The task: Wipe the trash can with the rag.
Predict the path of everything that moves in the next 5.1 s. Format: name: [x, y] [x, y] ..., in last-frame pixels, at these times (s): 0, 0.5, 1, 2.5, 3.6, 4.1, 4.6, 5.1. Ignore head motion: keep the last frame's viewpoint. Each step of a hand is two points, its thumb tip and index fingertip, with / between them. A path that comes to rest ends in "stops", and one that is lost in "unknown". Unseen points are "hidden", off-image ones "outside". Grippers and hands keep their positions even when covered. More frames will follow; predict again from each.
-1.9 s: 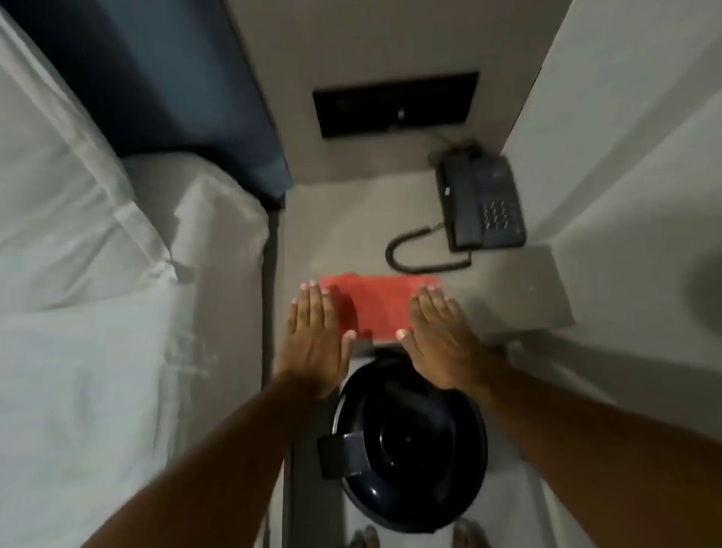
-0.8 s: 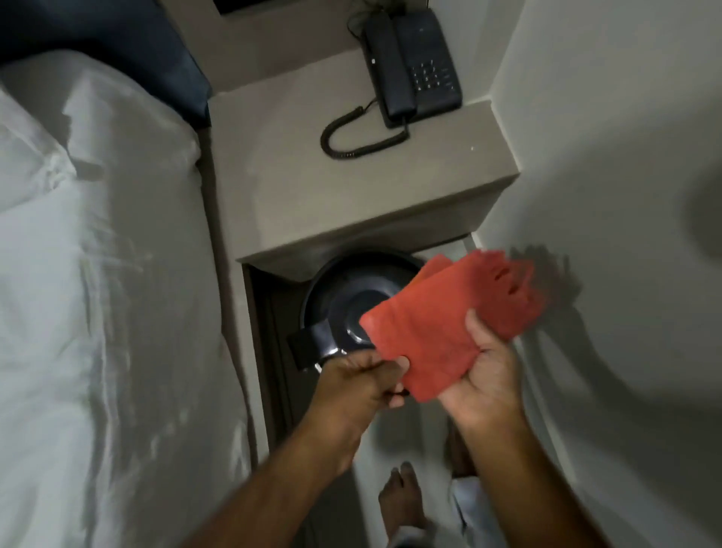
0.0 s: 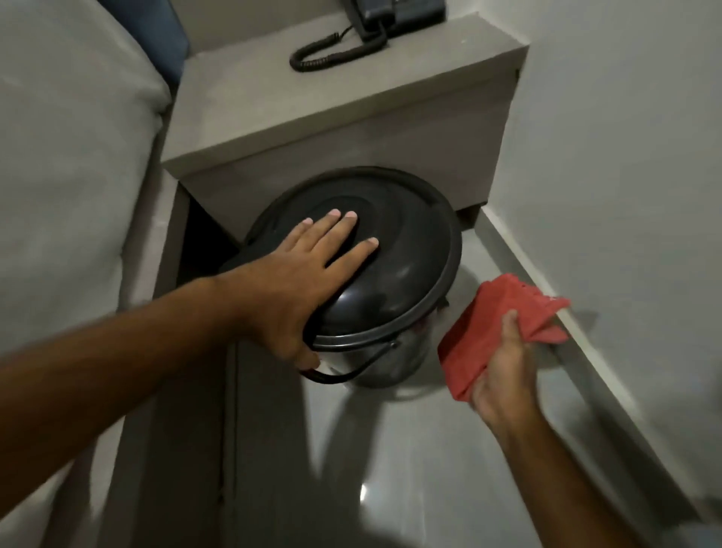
red rag: [496, 328] [502, 314] [439, 275] [449, 231] [455, 289] [469, 315] [467, 307] [491, 302]
black pedal trash can: [359, 277] [371, 294] [368, 283] [375, 291] [374, 284] [379, 285] [391, 274] [421, 292]
left hand: [321, 367]/[370, 237] [374, 268]/[352, 179] [367, 257]/[352, 174] [329, 330]/[354, 209] [391, 381]/[402, 244] [321, 380]/[383, 266] [414, 352]/[436, 250] [448, 303]/[412, 200]
right hand: [510, 310]/[488, 307] [483, 306]/[495, 294] [399, 289]/[433, 236] [450, 224]/[442, 192] [452, 304]/[452, 269] [478, 311]/[455, 296] [481, 302]/[457, 288] [507, 312]/[489, 292]

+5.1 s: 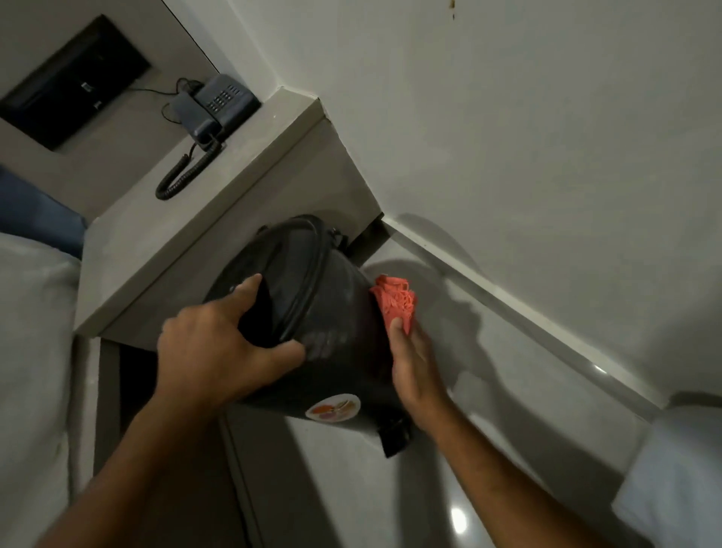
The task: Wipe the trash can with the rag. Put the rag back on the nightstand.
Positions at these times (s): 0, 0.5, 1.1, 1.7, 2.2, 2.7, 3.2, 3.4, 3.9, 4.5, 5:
red rag: [395, 305] [334, 306] [402, 338] [405, 360] [339, 364] [344, 350] [344, 248] [337, 259] [380, 334] [408, 243] outside
black pedal trash can: [316, 333] [274, 335] [280, 342] [295, 365] [290, 338] [270, 323] [257, 357] [262, 360] [259, 357] [202, 348] [202, 348]
left hand: [301, 344]/[254, 271] [282, 329]/[238, 267] [258, 354]/[221, 287] [209, 437]/[201, 331] [254, 368]/[216, 289] [317, 384]/[270, 317] [276, 335]/[277, 294] [274, 327]/[274, 287] [277, 310]/[271, 278] [274, 319]/[266, 282] outside
right hand: [393, 312]/[391, 298] [290, 320]/[301, 260] [394, 336]/[419, 322] [400, 322]/[395, 336] [300, 400]/[321, 336] [330, 329]/[338, 306] [344, 252]/[332, 235] [335, 269]/[326, 249] [368, 332]/[364, 314] [452, 209]/[404, 199] outside

